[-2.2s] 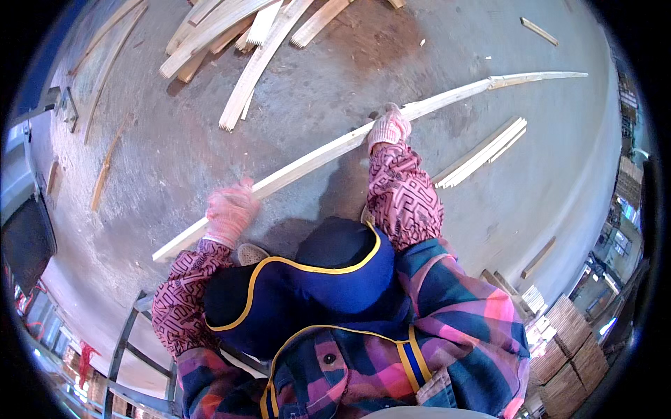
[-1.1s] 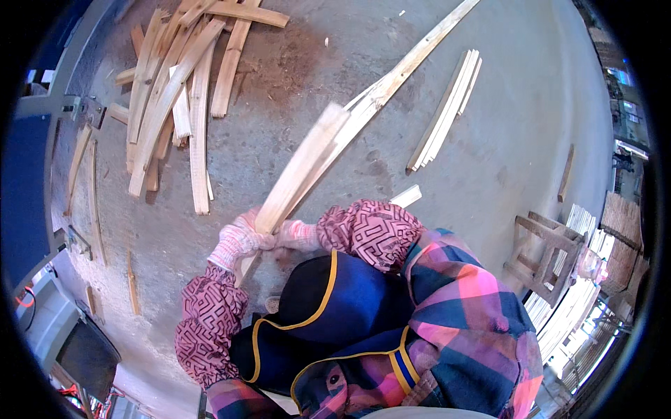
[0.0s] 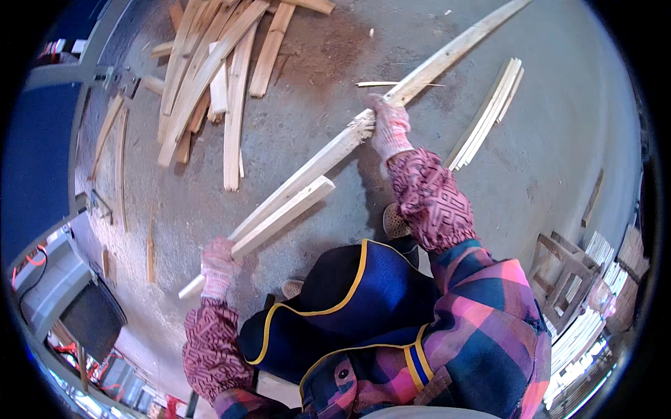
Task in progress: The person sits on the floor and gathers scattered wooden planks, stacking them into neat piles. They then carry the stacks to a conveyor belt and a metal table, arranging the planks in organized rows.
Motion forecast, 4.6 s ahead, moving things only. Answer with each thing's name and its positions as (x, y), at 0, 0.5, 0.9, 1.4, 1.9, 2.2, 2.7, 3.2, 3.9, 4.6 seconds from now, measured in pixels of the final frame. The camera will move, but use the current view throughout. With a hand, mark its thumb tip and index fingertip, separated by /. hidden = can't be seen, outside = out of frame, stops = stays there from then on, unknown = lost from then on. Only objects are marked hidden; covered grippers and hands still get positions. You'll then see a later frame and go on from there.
bundle of short wooden planks: (275, 223) (275, 211) (226, 266) (251, 195) (266, 202) (252, 215) (253, 211) (229, 211) (232, 238) (163, 134)
long pale wooden plank: (390, 103) (410, 135) (317, 108) (436, 200) (344, 28) (349, 117) (353, 90) (397, 129) (463, 77) (451, 56)
wooden plank piece with splintered end: hidden hidden hidden hidden hidden hidden hidden hidden (315, 256) (219, 79)
left hand: (240, 259)/(234, 246) (239, 232)/(231, 224) (215, 282)/(208, 268) (220, 198)/(221, 191) (243, 251)/(233, 239) (229, 285)/(227, 268) (260, 267)/(239, 258) (235, 259)/(232, 248) (238, 294)/(236, 284) (186, 148)/(177, 150)
right hand: (369, 102)/(375, 106) (407, 112)/(406, 115) (331, 81)/(340, 93) (441, 155)/(440, 153) (332, 24)/(345, 6) (348, 98)/(362, 110) (360, 63)/(355, 62) (391, 124)/(394, 122) (413, 106)/(427, 108) (387, 136)/(392, 134)

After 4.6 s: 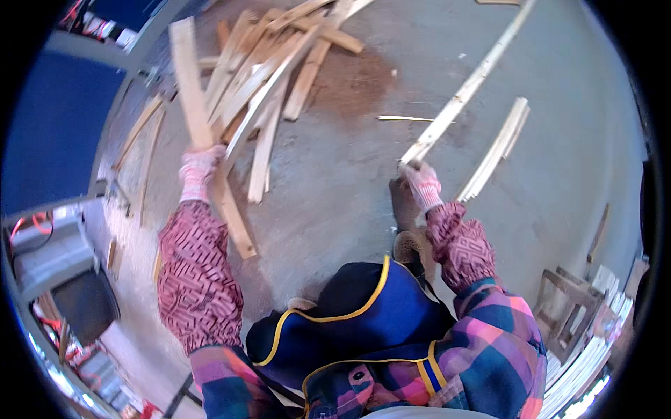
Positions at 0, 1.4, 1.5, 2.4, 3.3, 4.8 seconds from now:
bundle of short wooden planks: (201, 136) (325, 225) (317, 234) (259, 260) (278, 197) (322, 205)
long pale wooden plank: (461, 96) (405, 122) (408, 120) (462, 98) (467, 86) (408, 116)
short wooden plank piece: hidden hidden hidden (270, 225) (297, 51) (297, 51)
left hand: (220, 153)/(212, 154) (300, 266)/(289, 256) (302, 270)/(293, 259) (227, 279)/(227, 269) (248, 248)/(240, 229) (306, 266)/(290, 247)
right hand: (402, 168)/(407, 167) (386, 130)/(408, 130) (388, 128)/(413, 128) (411, 146)/(431, 146) (373, 104)/(392, 102) (381, 127)/(404, 129)

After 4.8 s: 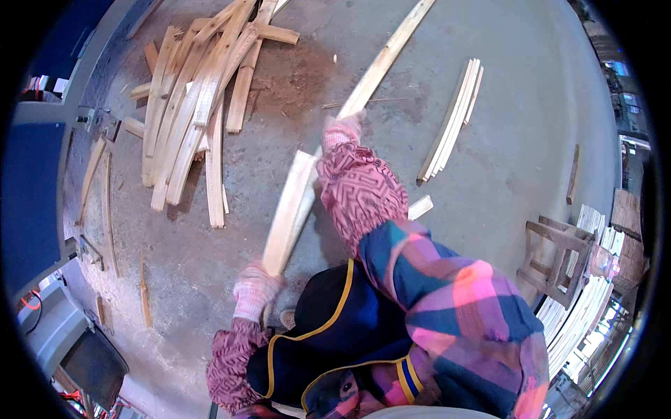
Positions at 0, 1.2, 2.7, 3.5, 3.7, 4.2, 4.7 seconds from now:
bundle of short wooden planks: (286, 215) (272, 199) (290, 204) (276, 193) (262, 192) (264, 191) (272, 177)
long pale wooden plank: (356, 102) (318, 141) (361, 95) (358, 115) (342, 143) (328, 163) (293, 182)
left hand: (286, 281)/(266, 265) (279, 254)/(276, 237) (277, 279)/(257, 259) (263, 256)/(241, 236) (254, 250)/(231, 233) (262, 247)/(244, 238) (274, 227)/(251, 217)
right hand: (330, 118)/(355, 115) (291, 258)/(291, 262) (339, 105)/(357, 115) (352, 147)/(343, 153) (334, 194)/(330, 185) (327, 216)/(316, 211) (284, 240)/(292, 232)

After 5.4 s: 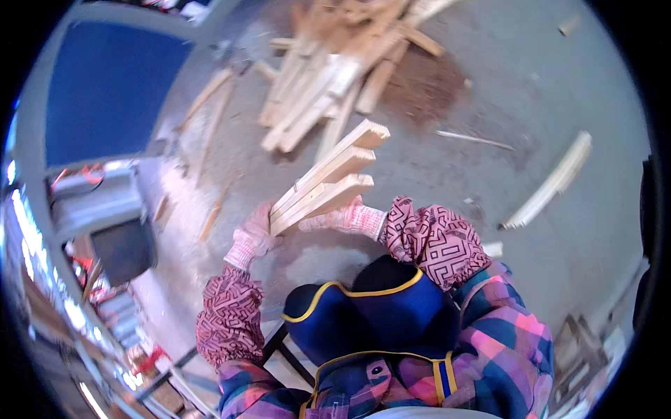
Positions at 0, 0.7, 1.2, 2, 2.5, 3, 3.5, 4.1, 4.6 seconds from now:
bundle of short wooden planks: (320, 186) (266, 219) (264, 223) (274, 228) (274, 227) (271, 230) (264, 229) (284, 166) (262, 143)
left hand: (284, 239)/(275, 208) (259, 239)/(241, 216) (260, 240)/(242, 216) (264, 236)/(243, 214) (264, 236)/(243, 214) (264, 237)/(245, 213) (258, 234)/(238, 217) (276, 219)/(241, 193) (291, 228)/(275, 188)
right hand: (314, 203)/(295, 198) (268, 233)/(243, 225) (267, 210)/(256, 211) (264, 227)/(252, 210) (264, 222)/(253, 214) (267, 225)/(254, 214) (263, 254)/(253, 212) (260, 229)/(257, 199) (281, 211)/(279, 156)

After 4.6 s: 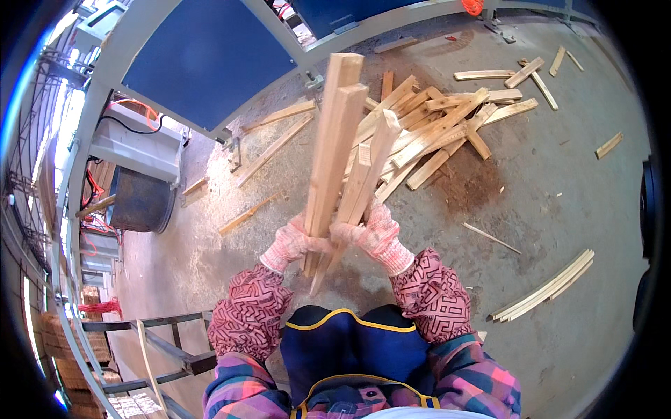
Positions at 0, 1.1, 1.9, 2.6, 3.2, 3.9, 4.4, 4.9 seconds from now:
bundle of short wooden planks: (338, 173) (356, 193) (305, 211) (339, 200) (361, 209) (404, 195) (430, 193) (431, 184)
left hand: (329, 246)/(328, 212) (316, 266)/(331, 245) (313, 221)/(304, 212) (335, 214)/(337, 216) (388, 183)/(387, 166) (405, 178)/(408, 176) (411, 155)/(416, 153) (413, 148)/(418, 147)
right hand: (334, 228)/(346, 188) (364, 216)/(357, 192) (438, 178)/(419, 178) (404, 168)/(393, 162) (373, 138)/(377, 131) (402, 149)/(398, 148) (408, 155)/(406, 155) (396, 155)/(392, 153)

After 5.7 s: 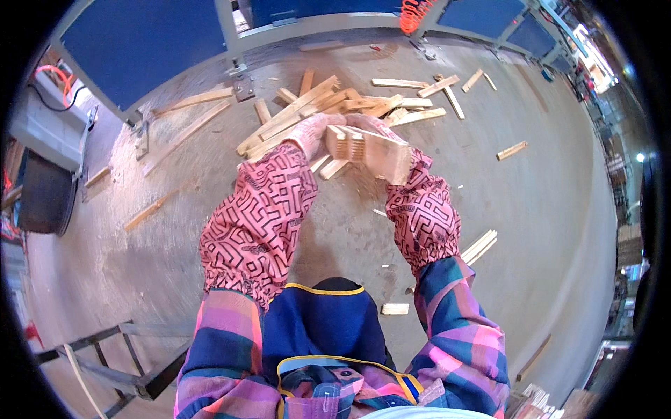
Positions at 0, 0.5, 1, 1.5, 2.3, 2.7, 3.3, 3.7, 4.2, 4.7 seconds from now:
bundle of short wooden planks: (362, 147) (317, 158) (338, 156) (326, 158) (306, 123) (307, 169) hidden hidden hidden hidden
left hand: (345, 121)/(353, 122) (321, 129)/(325, 137) (336, 130)/(338, 135) (332, 151)/(324, 137) (324, 195)/(322, 165) (324, 179)/(339, 162) unknown
right hand: (351, 140)/(344, 127) (338, 127)/(339, 123) (347, 138)/(346, 135) (335, 142)/(336, 137) (305, 155)/(322, 121) (327, 182)/(336, 121) unknown

